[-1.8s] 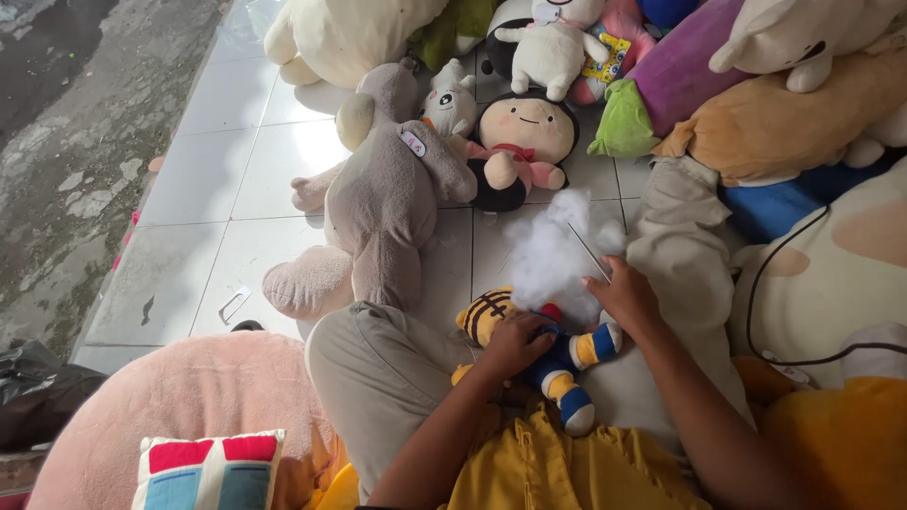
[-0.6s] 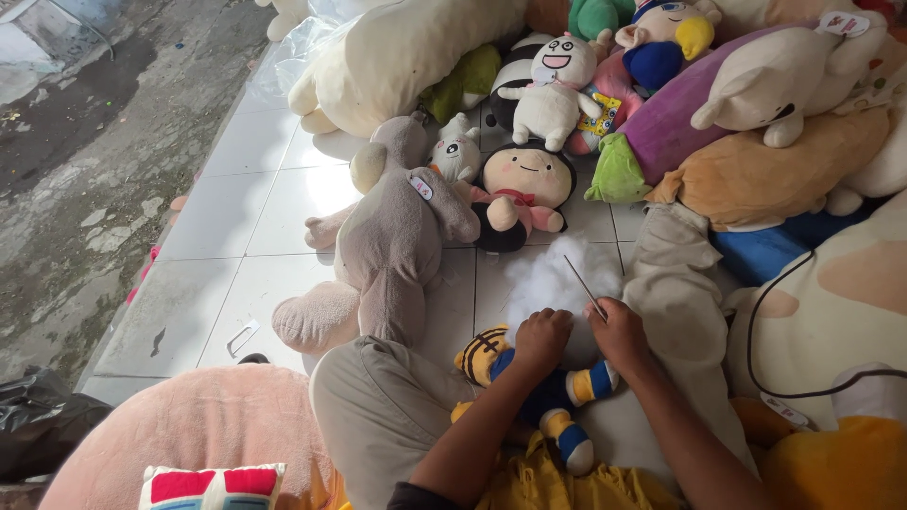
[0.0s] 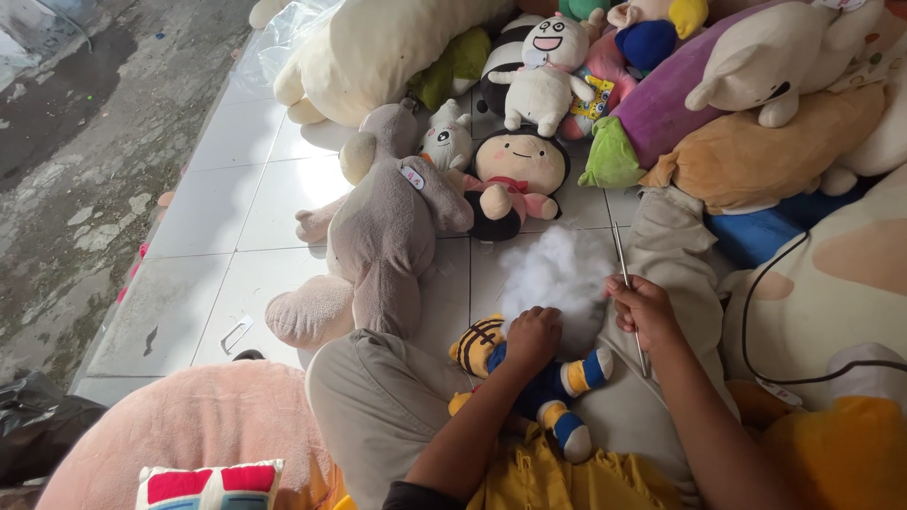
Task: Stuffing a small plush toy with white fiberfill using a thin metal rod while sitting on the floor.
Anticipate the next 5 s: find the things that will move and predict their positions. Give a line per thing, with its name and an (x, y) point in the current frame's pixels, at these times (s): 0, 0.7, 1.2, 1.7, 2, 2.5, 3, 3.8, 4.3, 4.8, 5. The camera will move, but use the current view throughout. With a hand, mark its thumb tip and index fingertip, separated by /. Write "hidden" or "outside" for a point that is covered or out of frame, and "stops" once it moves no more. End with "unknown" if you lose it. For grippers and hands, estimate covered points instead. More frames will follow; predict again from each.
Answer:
thin metal rod: (629, 295) (602, 313) (591, 310) (560, 328) (560, 336) stops
small tuft of white fiberfill: hidden hidden (567, 309) (542, 328) (534, 334) (536, 346) (529, 339) (536, 336) (530, 339) stops
left hand: (555, 323)/(557, 315) (573, 322)/(570, 297) (568, 331)/(562, 316) (548, 331)/(547, 333) (532, 331)/(531, 341) (538, 350)/(537, 365) (527, 333)/(531, 340) (532, 332)/(537, 337) (531, 334)/(533, 343) (539, 350)/(535, 357) (534, 338)/(537, 351)
right hand: (610, 283)/(609, 285) (577, 310)/(578, 309) (571, 304)/(566, 309) (544, 335)/(537, 320) (540, 341)/(532, 326) (533, 354)/(536, 352) (532, 343)/(531, 338) (537, 338)/(540, 336) (533, 341)/(532, 341) (528, 362)/(528, 347) (531, 346)/(535, 342)

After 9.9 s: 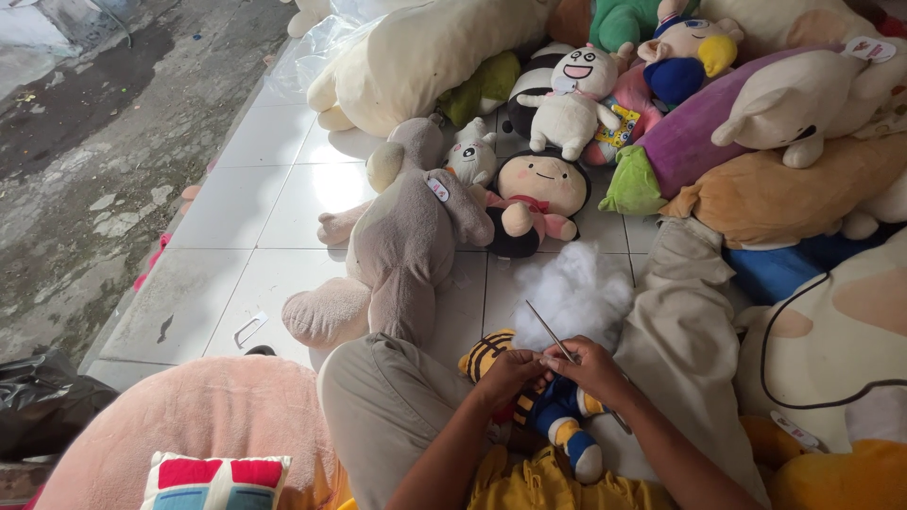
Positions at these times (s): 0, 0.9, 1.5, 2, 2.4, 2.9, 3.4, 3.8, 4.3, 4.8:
thin metal rod: (575, 363) (561, 364) (571, 366) (577, 367) (576, 364) (570, 365) (575, 364) (577, 362) (641, 334) (594, 361)
small tuft of white fiberfill: (543, 357) (545, 356) (547, 355) (544, 370) (545, 363) (546, 357) (550, 360) (551, 357) (612, 322) (574, 364)
left hand: (551, 360)/(552, 366) (541, 356)/(540, 367) (547, 353)/(550, 360) (554, 370)/(550, 377) (550, 359)/(550, 370) (549, 356)/(551, 363) (550, 361)/(551, 367) (549, 356)/(553, 362) (552, 355)/(545, 352) (534, 368)/(537, 372)
right hand: (547, 361)/(544, 350) (545, 364)/(553, 366) (554, 358)/(555, 357) (545, 375)/(543, 364) (547, 367)/(551, 362) (554, 359)/(556, 357) (552, 361)/(550, 351) (557, 356)/(557, 351) (616, 321)/(619, 320) (576, 364)/(579, 364)

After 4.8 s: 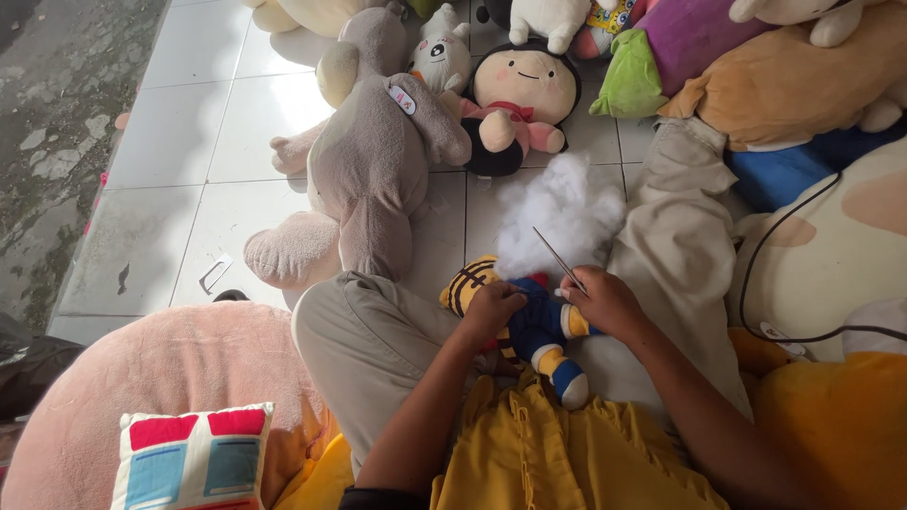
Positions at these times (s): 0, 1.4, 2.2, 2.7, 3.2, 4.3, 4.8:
thin metal rod: (582, 288) (608, 273) (570, 292) (591, 288) (584, 289) (612, 256) (605, 167)
left hand: (520, 298)/(523, 301) (529, 292)/(529, 296) (529, 294)/(530, 295) (527, 293)/(528, 297) (529, 292)/(531, 294) (528, 299)/(525, 301) (541, 238)/(527, 211)
right hand: (564, 292)/(567, 291) (573, 272)/(570, 288) (547, 291)/(546, 297) (567, 286)/(568, 284) (566, 292)/(562, 287) (611, 244)/(592, 266) (582, 169)/(598, 159)

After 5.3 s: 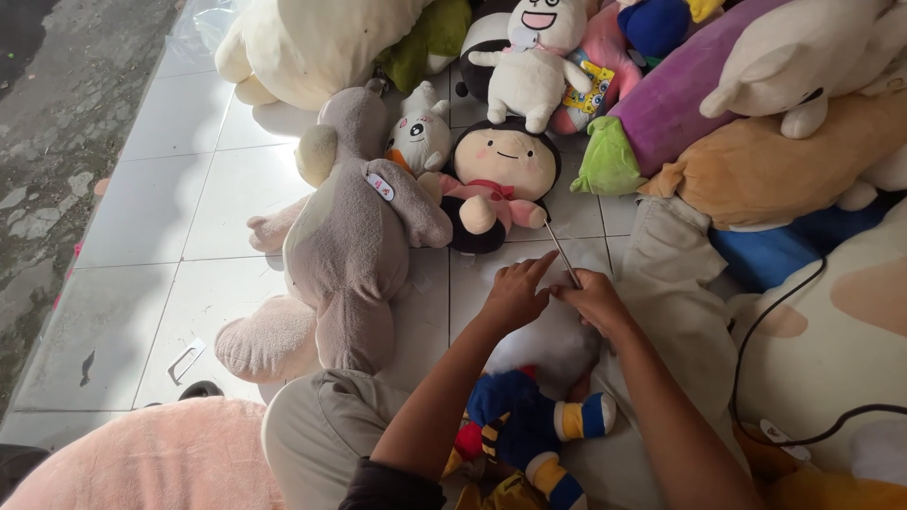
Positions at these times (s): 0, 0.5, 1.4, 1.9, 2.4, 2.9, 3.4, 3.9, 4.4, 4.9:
thin metal rod: (577, 282) (594, 281) (576, 290) (588, 287) (586, 303) (590, 312) (599, 301) (575, 326) (567, 328) (570, 310)
small tuft of white fiberfill: hidden hidden hidden (554, 293) (549, 314) (541, 325) (529, 330) (526, 332) (531, 345) (520, 329)
left hand: (546, 292)/(555, 254) (544, 323)/(544, 321) (555, 316)/(551, 318) (562, 333)/(553, 315) (554, 322)/(539, 310) (539, 338)/(528, 322) (526, 330)/(531, 329) (513, 329)/(528, 331) (524, 339)/(536, 348) (506, 330)/(523, 327)
right hand: (550, 285)/(557, 286) (576, 288)/(574, 281) (562, 296)/(562, 305) (564, 289)/(560, 291) (550, 311)/(555, 306) (558, 314)/(557, 310) (572, 295)/(569, 297) (570, 327)/(567, 295) (535, 332)/(533, 323) (564, 314)/(559, 300)

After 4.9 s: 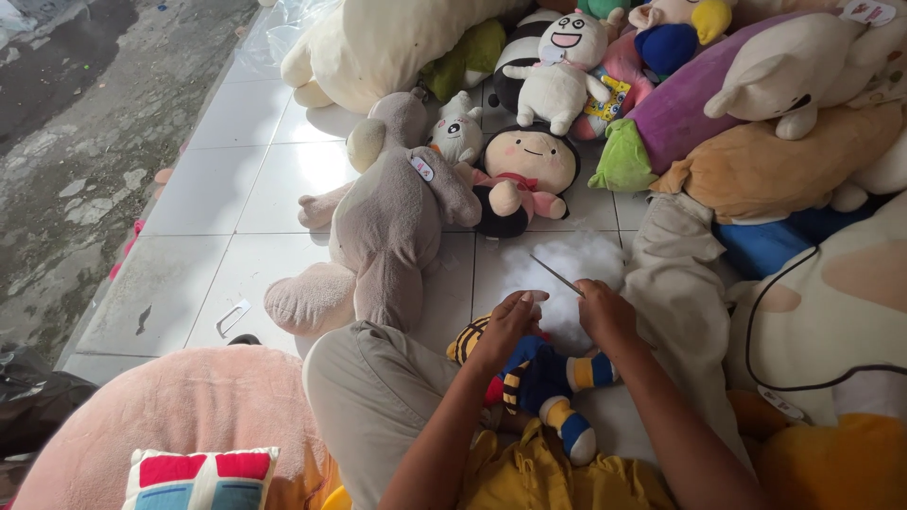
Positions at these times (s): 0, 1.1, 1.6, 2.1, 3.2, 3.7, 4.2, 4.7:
thin metal rod: (585, 296) (552, 314) (575, 297) (560, 307) (568, 301) (566, 304) (563, 304) (556, 310)
right hand: (580, 299)/(576, 287) (533, 314)/(530, 304) (547, 305)/(544, 290) (550, 304)/(543, 308) (552, 298)/(550, 298) (546, 304)/(544, 304) (541, 312)/(539, 302) (540, 309)/(540, 309)

